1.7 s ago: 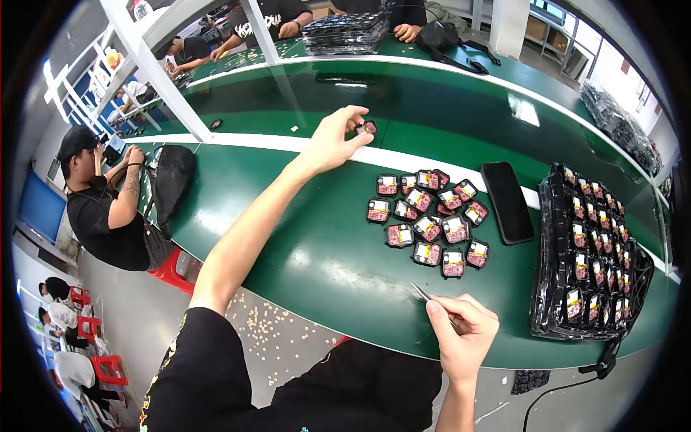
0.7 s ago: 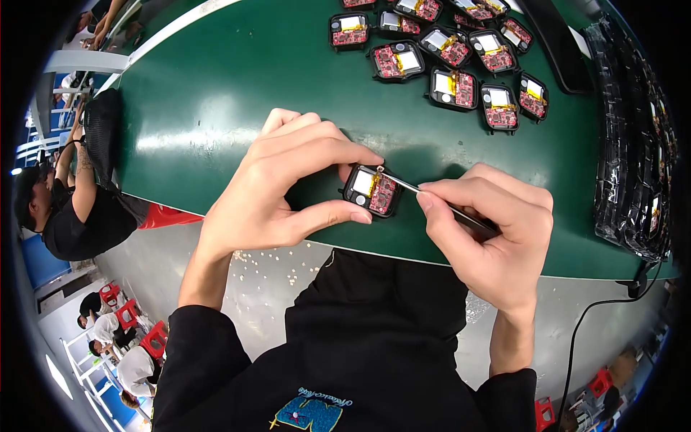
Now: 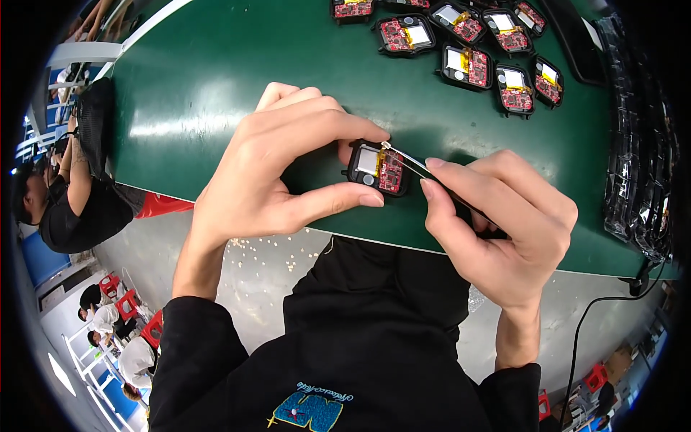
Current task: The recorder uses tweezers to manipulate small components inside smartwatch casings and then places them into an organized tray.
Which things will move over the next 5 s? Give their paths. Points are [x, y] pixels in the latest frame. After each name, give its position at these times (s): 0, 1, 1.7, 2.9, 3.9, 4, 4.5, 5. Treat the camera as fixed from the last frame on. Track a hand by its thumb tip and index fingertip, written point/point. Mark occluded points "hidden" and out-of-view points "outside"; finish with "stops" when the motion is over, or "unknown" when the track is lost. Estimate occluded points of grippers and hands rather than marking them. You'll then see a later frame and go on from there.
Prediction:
metal tweezers: [437, 181] [434, 188] hidden [467, 178] [603, 107] hidden hidden hidden
black smartwatch casing with red circuit board: [378, 170] [368, 182] [370, 180] hidden [239, 15] [239, 18] stops
left hand: [367, 214]/[374, 136] [352, 222]/[355, 155] [350, 221]/[360, 153] outside [245, 26]/outside [247, 30]/outside [249, 33]/[242, 6] [250, 38]/[243, 10]
right hand: [441, 182]/[439, 160] [435, 191]/[428, 179] unknown

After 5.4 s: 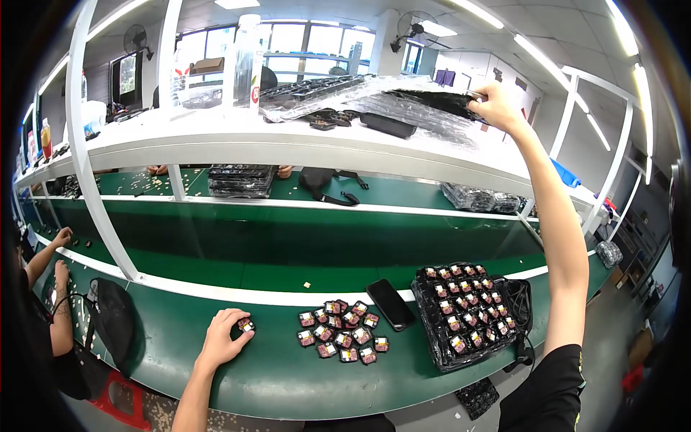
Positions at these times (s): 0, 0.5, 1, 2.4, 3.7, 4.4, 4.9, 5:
metal tweezers: [477, 81] [501, 80] [540, 71] hidden hidden [483, 398] [509, 425] [519, 427]
black plastic tray: [434, 103] [461, 99] [502, 111] [631, 189] [434, 388] outside outside outside
left hand: [251, 335]/[247, 317] [248, 336]/[244, 318] [246, 336]/[243, 319] [239, 334]/[238, 317] [232, 326]/[233, 306] [502, 328]/[519, 303] [506, 320]/[512, 316] [510, 310]/[519, 306]
right hand: [471, 106]/[472, 102] [489, 85]/[492, 80] [535, 72]/[540, 68] [620, 183]/[617, 178] [490, 355]/[486, 353] [460, 399]/[455, 400] [490, 425]/[484, 421] [501, 425]/[496, 421]

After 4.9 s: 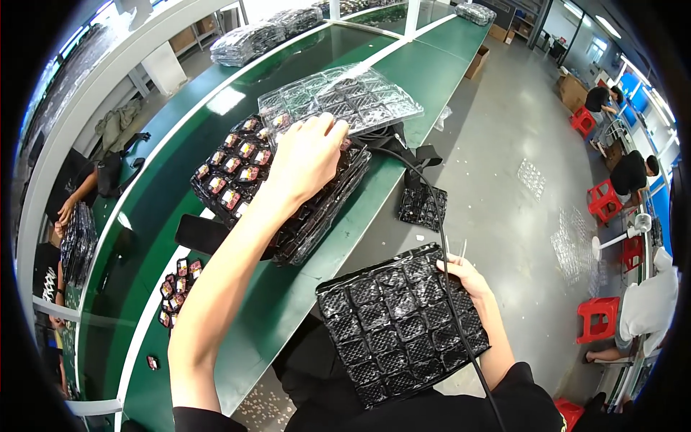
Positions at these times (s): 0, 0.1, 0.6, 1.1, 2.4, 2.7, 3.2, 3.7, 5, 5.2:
metal tweezers: [463, 253] [478, 250] hidden hidden [375, 134] [356, 157] [344, 201] [298, 307] [258, 273] [258, 273]
black plastic tray: [402, 324] [415, 319] [443, 270] [407, 249] [392, 246] stops
clear plastic tray: [339, 103] [333, 103] [207, 75] [119, 215] [240, 169] [251, 164] [270, 173] stops
left hand: [337, 145]/[341, 135] [326, 132]/[333, 119] [162, 165]/[145, 160] [136, 326]/[128, 340] [198, 218]/[203, 215] [204, 184]/[204, 176] [199, 216]/[219, 185] [165, 298]/[152, 276] [163, 363]/[150, 352] [177, 357]/[154, 341]
right hand: [438, 265]/[429, 261] [452, 259]/[443, 255] [471, 238]/[468, 240] [377, 275]/[384, 266] [336, 134]/[328, 127] [329, 159]/[326, 159] [316, 194]/[317, 186] [279, 310]/[275, 294] [184, 334]/[168, 293] [179, 322]/[172, 295]

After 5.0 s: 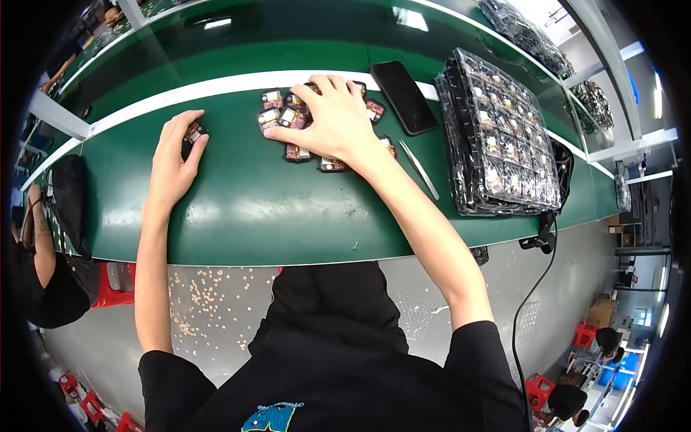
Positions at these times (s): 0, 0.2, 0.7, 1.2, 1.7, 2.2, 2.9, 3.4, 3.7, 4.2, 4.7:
bunch of smartwatch casings: [318, 108] [321, 107] [303, 107] [350, 39] [508, 68] [522, 110] stops
left hand: [202, 137]/[200, 113] [233, 149]/[231, 109] [286, 85]/[290, 80] [275, 89]/[276, 82] [498, 176]/[504, 134] [494, 181]/[502, 141] [491, 181]/[501, 142] [495, 179]/[505, 138] [498, 112]/[506, 84] [492, 107]/[503, 92] [490, 94]/[503, 82]
right hand: [272, 138]/[299, 89] [281, 122]/[306, 95] [291, 122]/[307, 102] [313, 54]/[352, 49] [485, 66]/[497, 75] [498, 71]/[507, 86] [507, 104]/[509, 97] [515, 117]/[523, 123] [511, 127]/[523, 123] [545, 100]/[548, 97] [514, 123]/[518, 115]

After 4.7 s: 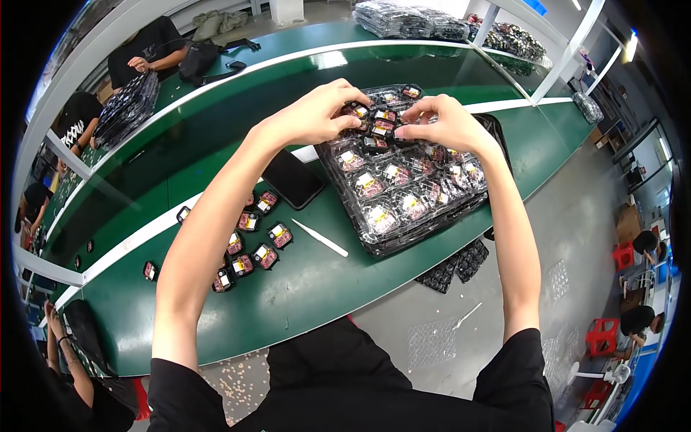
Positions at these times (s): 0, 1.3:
left hand: [359, 124]/[369, 102] [283, 139]/[287, 119]
right hand: [400, 135]/[407, 120] [382, 136]/[397, 119]

